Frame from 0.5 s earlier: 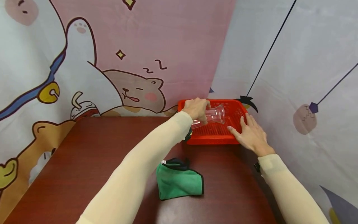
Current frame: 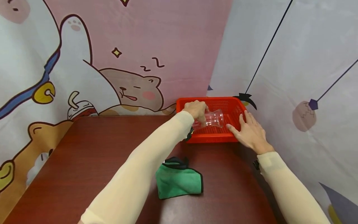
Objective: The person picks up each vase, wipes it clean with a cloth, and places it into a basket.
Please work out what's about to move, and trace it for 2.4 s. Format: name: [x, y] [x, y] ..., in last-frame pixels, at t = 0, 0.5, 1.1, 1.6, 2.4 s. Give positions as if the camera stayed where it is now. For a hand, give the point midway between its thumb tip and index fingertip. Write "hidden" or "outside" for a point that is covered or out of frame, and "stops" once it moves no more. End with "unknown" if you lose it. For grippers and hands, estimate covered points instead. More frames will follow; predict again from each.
left hand: [211, 118] [210, 122] [207, 119] [203, 116] [196, 120]

